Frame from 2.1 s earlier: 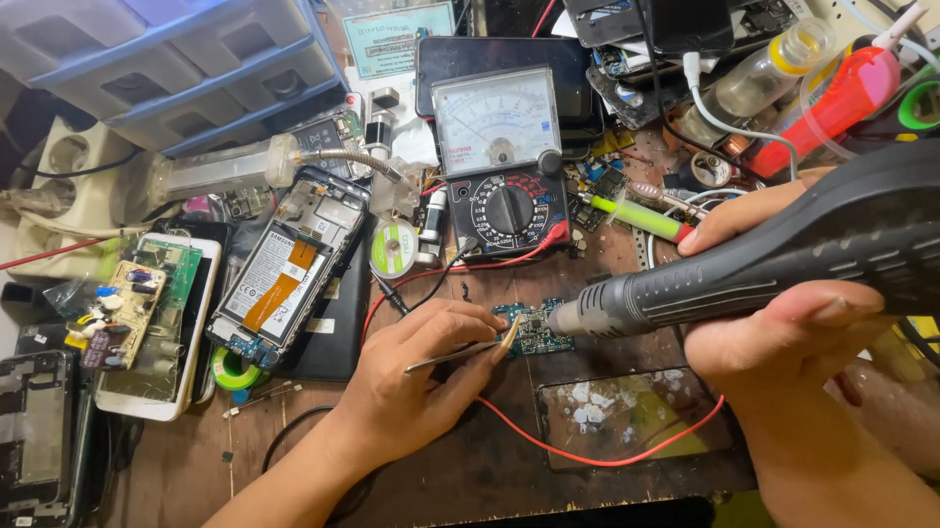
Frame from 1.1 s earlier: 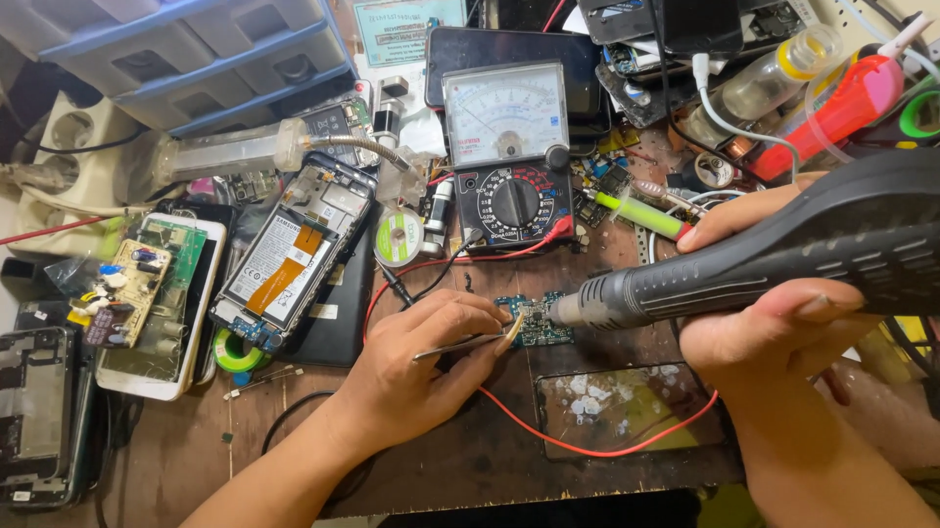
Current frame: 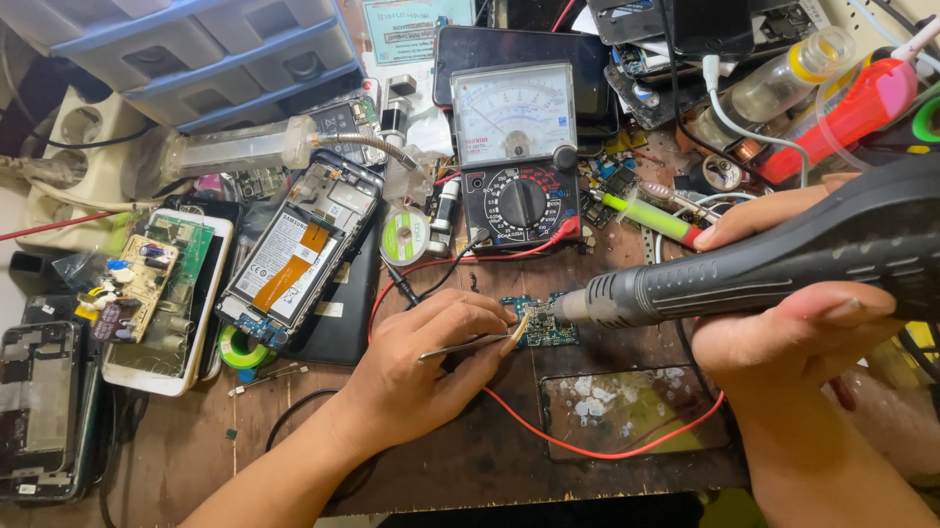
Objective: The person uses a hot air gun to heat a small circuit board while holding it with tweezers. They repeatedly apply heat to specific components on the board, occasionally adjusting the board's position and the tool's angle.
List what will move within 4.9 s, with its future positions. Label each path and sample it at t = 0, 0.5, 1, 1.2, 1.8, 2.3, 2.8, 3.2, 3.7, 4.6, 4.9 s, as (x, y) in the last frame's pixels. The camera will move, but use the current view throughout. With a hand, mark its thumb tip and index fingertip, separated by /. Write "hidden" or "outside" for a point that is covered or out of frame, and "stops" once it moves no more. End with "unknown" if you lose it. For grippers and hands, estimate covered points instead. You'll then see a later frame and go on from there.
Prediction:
black hot air gun: (783, 254) (781, 259) (776, 257) (778, 257) (804, 254) (799, 257) (803, 256) (800, 260) (804, 257) (792, 257) (795, 255)
right hand: (849, 275)/(715, 268) (822, 276)/(709, 281) (844, 281)/(711, 272) (838, 279)/(712, 278) (840, 268)/(721, 280) (815, 288)/(765, 277) (823, 298)/(798, 276) (826, 277)/(752, 289) (809, 284)/(781, 265) (821, 275)/(731, 290) (812, 271)/(763, 278)

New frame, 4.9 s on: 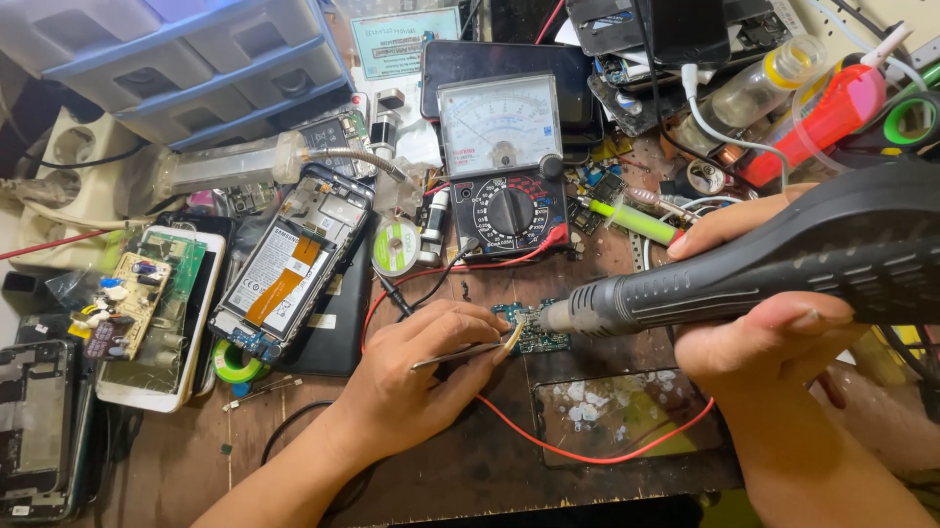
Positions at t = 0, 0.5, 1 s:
black hot air gun: (771, 260) (775, 256) (791, 266)
right hand: (785, 275)/(744, 282) (819, 274)/(716, 293) (826, 286)/(723, 278)

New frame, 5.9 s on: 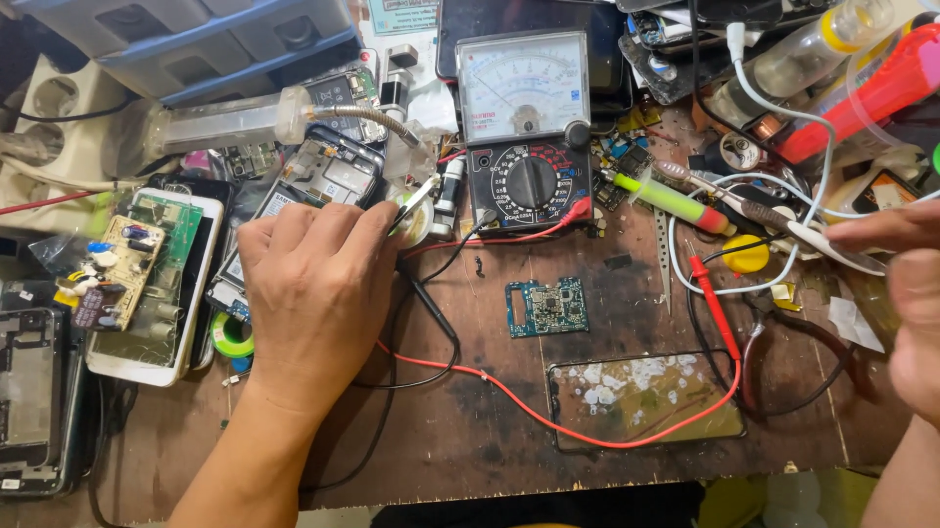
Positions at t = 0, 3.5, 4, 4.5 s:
black hot air gun: hidden hidden (820, 228) (790, 228)
metal tweezers: (414, 202) (462, 306) (476, 309) (470, 306)
left hand: (398, 221)/(389, 219) (496, 315)/(489, 296) (504, 320)/(501, 298) (501, 314)/(492, 298)

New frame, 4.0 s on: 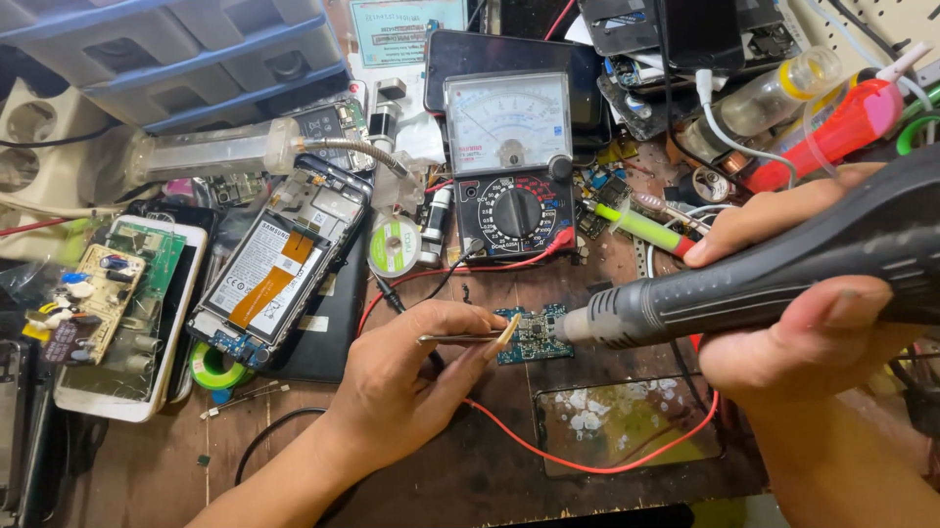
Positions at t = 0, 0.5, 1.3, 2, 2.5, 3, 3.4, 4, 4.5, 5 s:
black hot air gun: (793, 267) (766, 266) (770, 270) (770, 266) (772, 267) (768, 267) (774, 264) stops
right hand: (850, 283)/(750, 289) (803, 265)/(697, 293) (821, 277)/(712, 292) (802, 257)/(700, 285) (805, 264)/(697, 281) (798, 263)/(698, 289) (805, 266)/(714, 299) (806, 259)/(711, 282) (802, 254)/(698, 281) (797, 260)/(698, 288)

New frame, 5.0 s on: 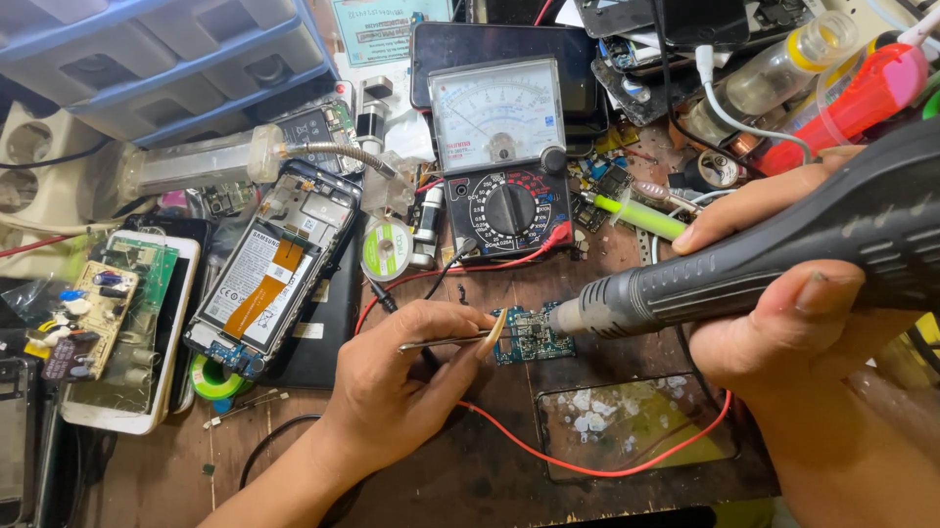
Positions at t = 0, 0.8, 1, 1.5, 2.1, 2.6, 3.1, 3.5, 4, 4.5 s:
black hot air gun: (778, 249) (774, 259) (775, 262) (775, 257) (779, 257) (775, 265) (784, 256) (778, 260) (833, 267) (840, 257)
right hand: (801, 251)/(701, 282) (789, 261)/(696, 285) (789, 260)/(696, 287) (795, 261)/(695, 281) (799, 266)/(702, 289) (791, 265)/(691, 302) (794, 252)/(709, 290) (790, 264)/(718, 262) (785, 281)/(712, 266) (794, 273)/(718, 270)

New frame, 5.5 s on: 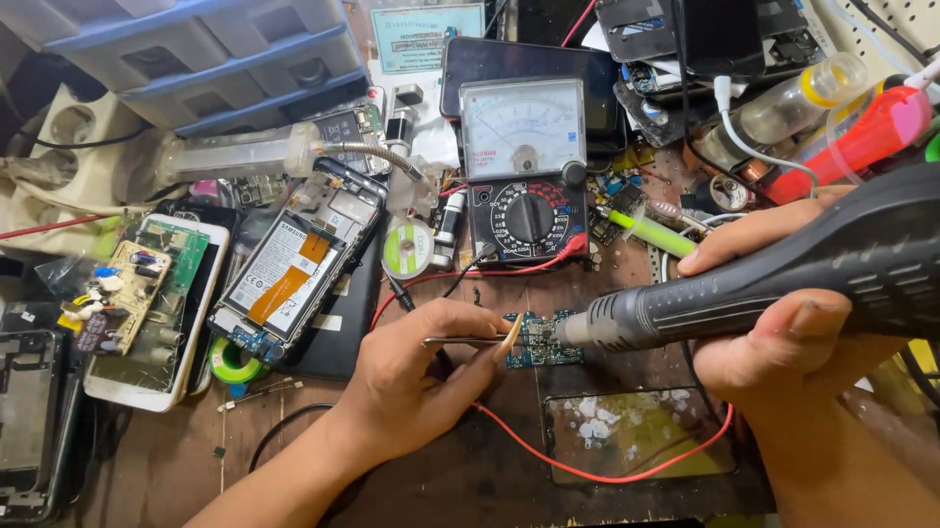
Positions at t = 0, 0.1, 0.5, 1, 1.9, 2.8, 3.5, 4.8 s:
right hand: (802, 268)/(723, 303) (805, 256)/(723, 309) (792, 271)/(702, 301) (799, 274)/(718, 302) (791, 278)/(726, 315) (795, 268)/(724, 310) (797, 272)/(735, 306) (789, 271)/(714, 304)

